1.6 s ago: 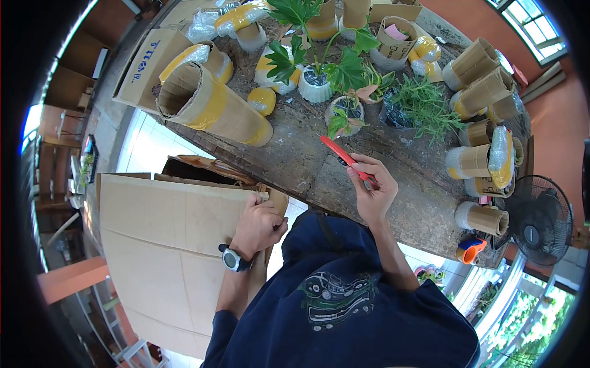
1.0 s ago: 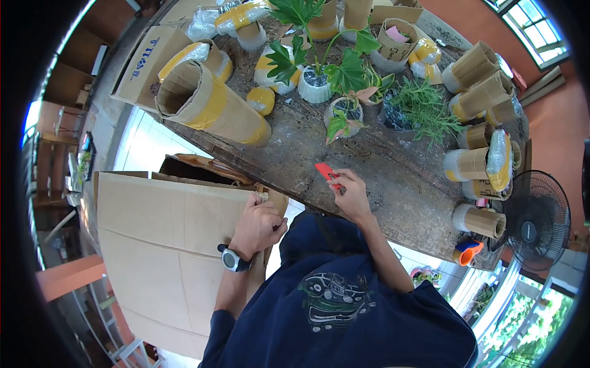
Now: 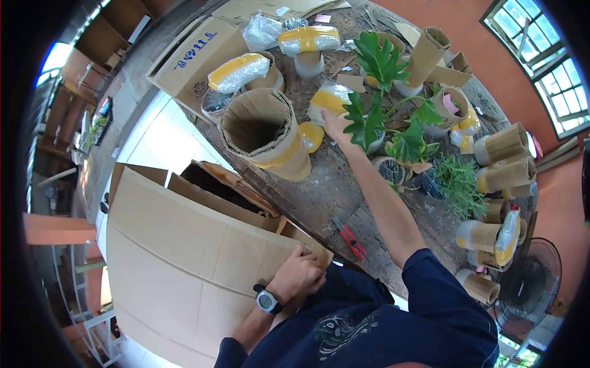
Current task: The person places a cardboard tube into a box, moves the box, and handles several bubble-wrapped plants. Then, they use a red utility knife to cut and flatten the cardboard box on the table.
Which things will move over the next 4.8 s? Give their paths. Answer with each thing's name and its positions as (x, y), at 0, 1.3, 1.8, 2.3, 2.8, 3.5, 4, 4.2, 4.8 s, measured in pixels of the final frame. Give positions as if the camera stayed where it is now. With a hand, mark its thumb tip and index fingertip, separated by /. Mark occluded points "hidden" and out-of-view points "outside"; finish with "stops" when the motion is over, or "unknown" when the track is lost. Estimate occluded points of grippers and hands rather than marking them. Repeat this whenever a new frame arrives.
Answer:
large brown cardboard box: (194, 262) (196, 256) (195, 258) (197, 265) (205, 258) (207, 273) stops
bubble-wrapped bundle with yellow tape stripe: (330, 102) (340, 176) (340, 176) (340, 176) (340, 176) (334, 181) (342, 182) (345, 179) (337, 167)
bubble-wrapped bundle with wide yellow tape: hidden (325, 114) (319, 93) (324, 94) (325, 110) stops
right hand: (320, 113)/(341, 109) (334, 135)/(320, 99) (307, 115)/(331, 71) (315, 115)/(335, 77) (320, 114)/(326, 89) (344, 184)/(334, 160) (354, 186)/(353, 178) (358, 186)/(354, 178) (345, 186)/(342, 173)

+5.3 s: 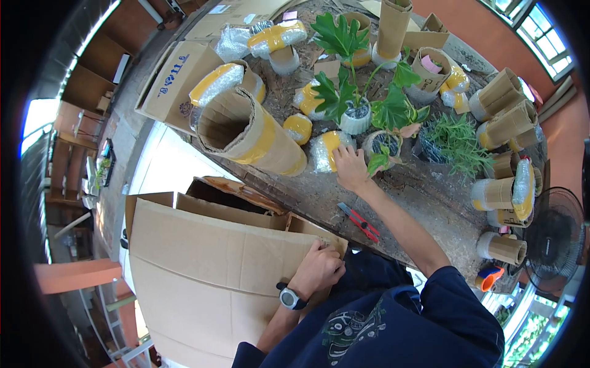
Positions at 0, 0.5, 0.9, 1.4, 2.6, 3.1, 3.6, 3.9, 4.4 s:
large brown cardboard box: (219, 276) (218, 274) (216, 270) (213, 269) (244, 274) (246, 267) (241, 266) stops
small round yellow-taped bundle: (297, 129) (297, 129) (296, 130) (348, 161) (465, 227) (476, 222) (474, 223) (464, 215) (459, 231)
right hand: (341, 174)/(334, 150) (327, 150)/(319, 138) (306, 142)/(287, 119) (361, 168)/(351, 147) (456, 260)/(490, 193) (483, 216)/(465, 192) (485, 214)/(463, 186) (484, 230)/(456, 190) (487, 245)/(471, 205)

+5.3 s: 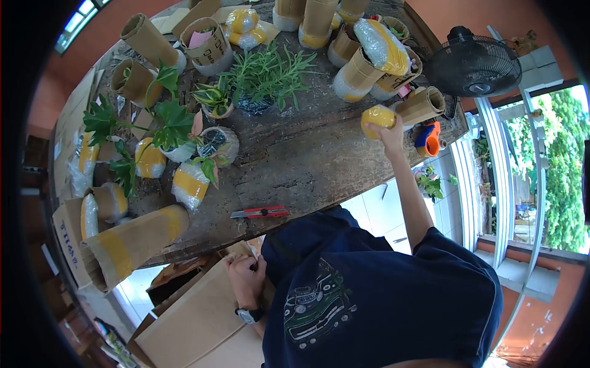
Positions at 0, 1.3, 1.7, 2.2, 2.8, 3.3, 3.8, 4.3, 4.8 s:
red utility knife: (262, 213) (262, 213) (262, 213) (256, 204) (266, 200) (262, 248) (250, 325) (273, 324) (288, 326)
large brown cardboard box: (205, 320) (201, 336) (212, 349) (214, 350) (208, 353) outside outside (220, 367) (240, 364)
left hand: (261, 259)/(256, 268) (264, 258)/(260, 267) (261, 260)/(257, 270) (261, 267)/(259, 273) (249, 273)/(246, 279) (206, 299)/(202, 306) (206, 290)/(200, 298) (210, 275)/(205, 282) (234, 267)/(226, 277)
right hand: (369, 121)/(383, 110) (365, 123)/(385, 100) (275, 214)/(272, 201) (270, 207)/(265, 196) (265, 215)/(262, 208) (261, 256)/(259, 255) (253, 331)/(242, 322) (292, 339)/(255, 324) (314, 341)/(286, 322)

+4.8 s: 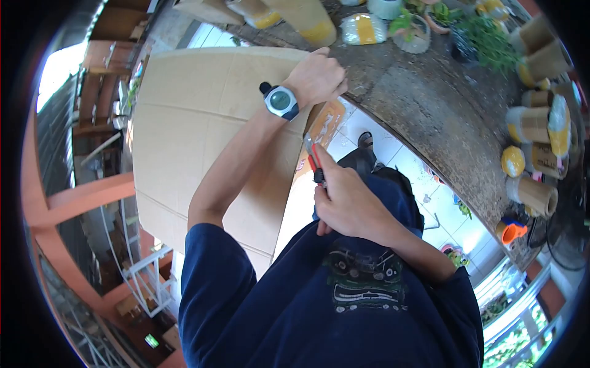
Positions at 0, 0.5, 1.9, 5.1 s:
red utility knife: (315, 163) (328, 174) (261, 203) hidden
large brown cardboard box: (219, 147) (234, 156) (204, 159) hidden
left hand: (344, 82)/(326, 81) (355, 95)/(339, 90) (313, 94)/(303, 87) unknown
right hand: (322, 195)/(322, 157) (335, 207)/(337, 168) (260, 218)/(271, 202) unknown

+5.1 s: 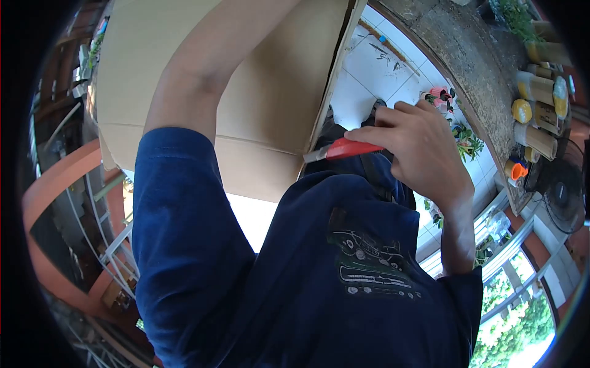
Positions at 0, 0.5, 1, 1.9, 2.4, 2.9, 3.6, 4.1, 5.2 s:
red utility knife: hidden hidden (357, 137) outside (426, 22) (453, 49) (461, 69) (462, 27) (389, 59)
large brown cardboard box: hidden hidden (230, 82) (233, 92) (250, 97) (266, 103) (286, 90) (282, 56) (282, 64)

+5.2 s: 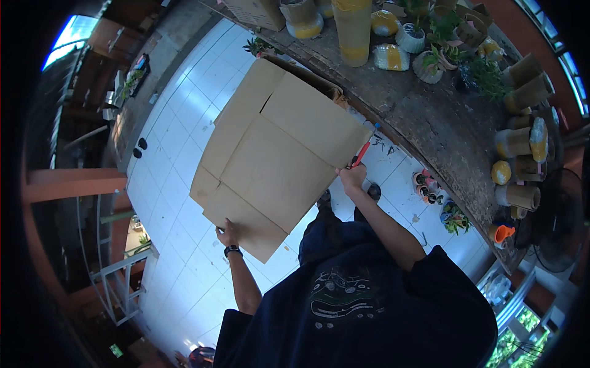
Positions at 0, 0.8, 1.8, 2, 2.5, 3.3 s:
red utility knife: (360, 154) (410, 173) (390, 169) (403, 167) (460, 145) hidden
large brown cardboard box: (277, 156) (290, 166) (300, 150) (298, 147) (293, 139) (299, 135)
left hand: (226, 217)/(220, 220) (202, 258)/(201, 254) (281, 138)/(254, 130) unknown
right hand: (338, 168)/(347, 166) (371, 188)/(396, 183) (379, 180)/(385, 179) (395, 175)/(402, 176) (454, 149)/(460, 153) (442, 109)/(454, 97)

